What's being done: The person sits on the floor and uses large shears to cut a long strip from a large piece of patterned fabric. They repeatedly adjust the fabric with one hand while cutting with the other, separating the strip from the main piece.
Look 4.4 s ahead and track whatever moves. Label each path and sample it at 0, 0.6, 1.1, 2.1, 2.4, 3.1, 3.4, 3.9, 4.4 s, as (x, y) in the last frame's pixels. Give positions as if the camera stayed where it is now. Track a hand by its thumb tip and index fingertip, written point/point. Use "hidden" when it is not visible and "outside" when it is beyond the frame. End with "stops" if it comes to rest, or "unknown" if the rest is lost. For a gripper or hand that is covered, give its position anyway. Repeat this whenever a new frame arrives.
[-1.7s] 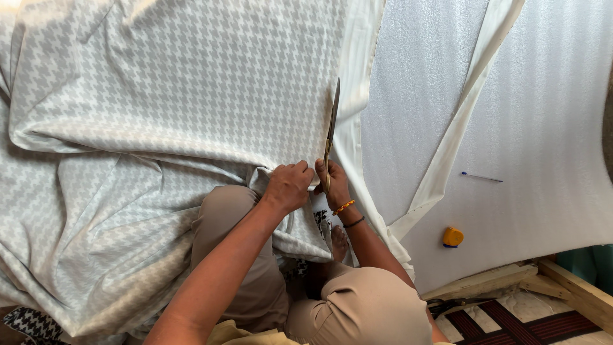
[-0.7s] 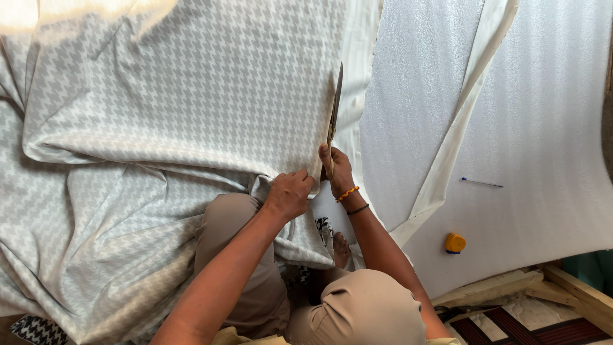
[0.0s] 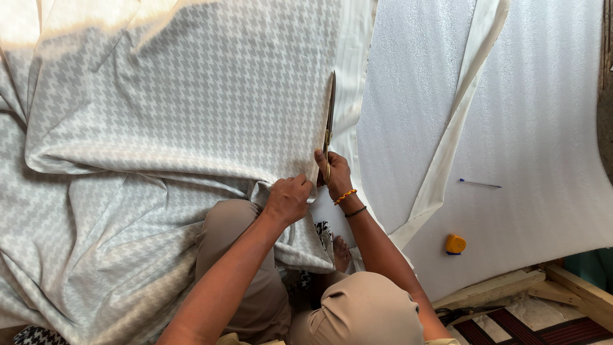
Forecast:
large brass-handled shears: (329, 132) (332, 112) (332, 108) (335, 95) (338, 78) (338, 76) (339, 74) (341, 59) (341, 60)
right hand: (315, 146)/(316, 164) (319, 123)/(319, 144) (320, 118)/(318, 138) (319, 105)/(321, 126) (323, 85)/(323, 110) (318, 82)/(321, 108) (322, 80)/(321, 106) (323, 65)/(324, 93) (319, 67)/(323, 95)

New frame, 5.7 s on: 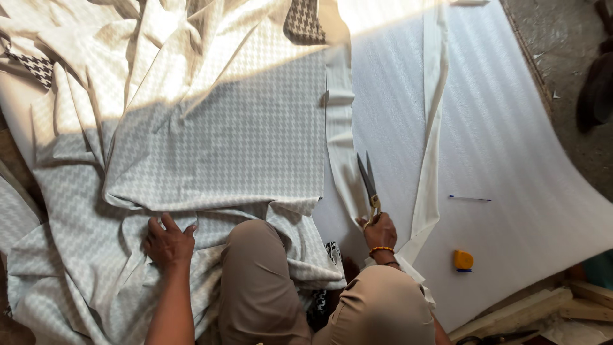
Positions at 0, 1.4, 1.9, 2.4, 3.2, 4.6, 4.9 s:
large brass-handled shears: (373, 195) (465, 209) (440, 188) stops
large houndstooth fabric: (182, 153) (177, 115) (190, 131) (188, 127) (159, 117) (197, 127) (217, 125)
white fabric selvage strip: (342, 158) (342, 158) (342, 158) (386, 101) (327, 178) (402, 187) (403, 195)
left hand: (196, 226)/(173, 215) (171, 220)/(163, 220) (136, 179)/(113, 188) outside (235, 185)/(227, 172) (269, 229)/(266, 229) (294, 238)/(282, 225)
right hand: (359, 218)/(375, 224) (438, 222)/(453, 237) (439, 219)/(442, 217) (369, 101)/(375, 110) (293, 186)/(290, 183) (409, 219)/(409, 212) (418, 223)/(422, 219)

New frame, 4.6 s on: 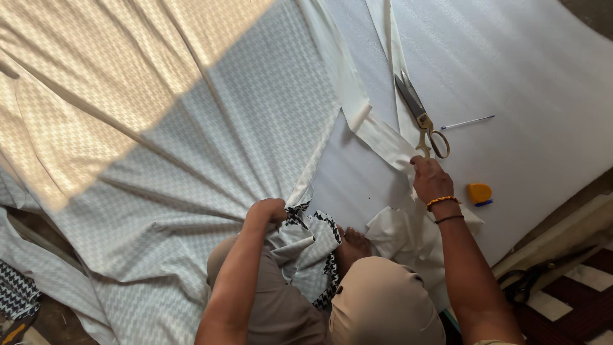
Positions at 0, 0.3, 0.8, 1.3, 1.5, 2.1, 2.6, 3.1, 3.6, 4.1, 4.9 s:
large brass-handled shears: (422, 119) (422, 119) (423, 122) (425, 123) (427, 121) (452, 129) (467, 111) (382, 159) (364, 146) (359, 141) (356, 132)
large houndstooth fabric: (168, 153) (179, 147) (211, 153) (216, 158) (218, 159) (212, 162) (225, 162) (246, 155) stops
white fabric selvage strip: (383, 139) (389, 147) (389, 147) (389, 147) (389, 147) (406, 145) (422, 132) (418, 138) stops
long white fabric strip: (395, 58) (395, 58) (395, 58) (395, 58) (395, 58) (409, 71) (432, 91) (439, 93) stops
left hand: (279, 221)/(278, 221) (302, 223)/(290, 213) (335, 179)/(325, 163) (336, 177)/(338, 176) (346, 178)/(332, 167) (332, 188)/(329, 192) (360, 189)/(354, 192) (353, 174)/(345, 168) (353, 157)/(338, 128) (357, 158)/(341, 129) (357, 160)/(341, 130)
right hand: (415, 167)/(413, 159) (427, 168)/(430, 162) (433, 162)/(442, 153) (435, 164)/(446, 159) (437, 162)/(447, 155) (465, 163)/(475, 158) (462, 155)/(484, 156) (396, 203)/(404, 211) (385, 194)/(393, 203) (379, 189)/(392, 198) (379, 181)/(391, 191)

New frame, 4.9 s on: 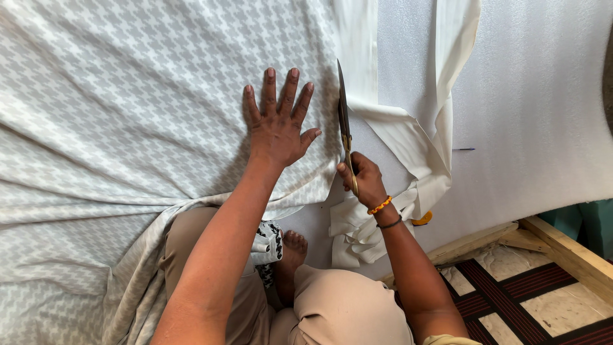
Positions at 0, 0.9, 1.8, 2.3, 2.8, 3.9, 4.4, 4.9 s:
large brass-handled shears: (346, 137) (343, 117) (343, 112) (343, 95) (342, 95) (342, 75) (341, 75) (340, 61)
right hand: (339, 164)/(345, 172) (336, 147)/(341, 157) (334, 142)/(342, 155) (335, 126)/(341, 138) (332, 125)/(339, 138) (335, 106)/(339, 122) (331, 106)/(336, 121) (332, 91)/(336, 110)

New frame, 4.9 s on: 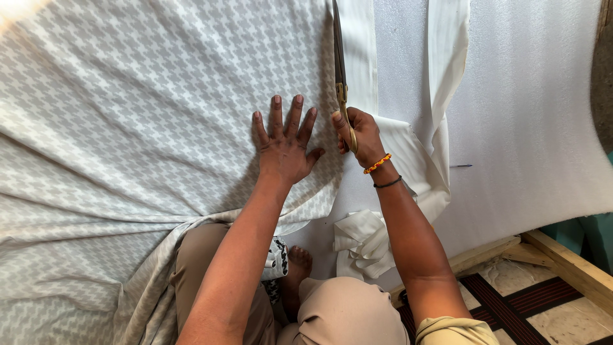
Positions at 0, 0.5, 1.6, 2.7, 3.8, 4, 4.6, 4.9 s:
large brass-handled shears: (341, 86) (341, 86) (443, 56) (454, 60) stops
large houndstooth fabric: (168, 167) (168, 167) (168, 167) (6, 94) outside outside (22, 48) (14, 48)
white fabric selvage strip: (402, 149) (402, 149) (402, 149) (377, 150) (342, 94) (342, 94) (357, 119) (375, 127)
left hand: (324, 150)/(313, 108) (323, 150)/(313, 109) outside outside (191, 172)/(128, 124) (189, 174)/(126, 126) (202, 176)/(184, 156) (243, 172)/(234, 160)
right hand: (334, 112)/(338, 129) (329, 113)/(339, 130) (427, 107)/(434, 95) (388, 151)/(380, 151) outside outside (348, 119)/(369, 119) (374, 123)/(388, 123)

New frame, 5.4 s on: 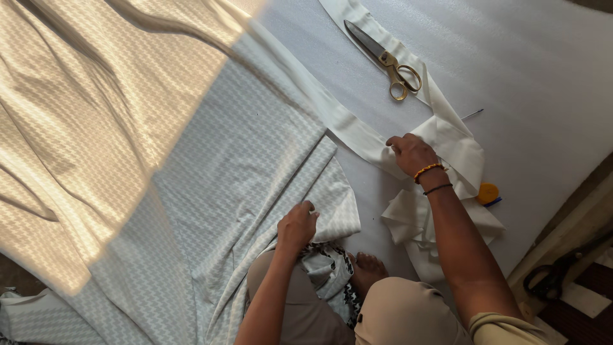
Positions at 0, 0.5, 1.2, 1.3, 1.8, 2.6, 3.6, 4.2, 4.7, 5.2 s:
large brass-handled shears: (387, 60) (388, 62) (391, 85) (390, 97) (414, 176) (376, 183) (364, 171) (362, 170) (348, 157) (347, 155)
large houndstooth fabric: (168, 172) (182, 169) (226, 191) stops
left hand: (316, 214)/(310, 211) (312, 206)/(308, 209) (350, 186)/(334, 148) (349, 188)/(329, 142) (354, 185)/(341, 130) (363, 192)/(336, 163) (366, 191)/(342, 161) stops
right hand: (394, 147)/(390, 144) (394, 92)/(396, 81) (399, 119)/(411, 114) (396, 131)/(407, 134) (419, 200)/(431, 203) (395, 216)/(411, 220) (382, 201)/(399, 203) (380, 198)/(396, 203) (368, 184)/(384, 190) (368, 183)/(388, 188)

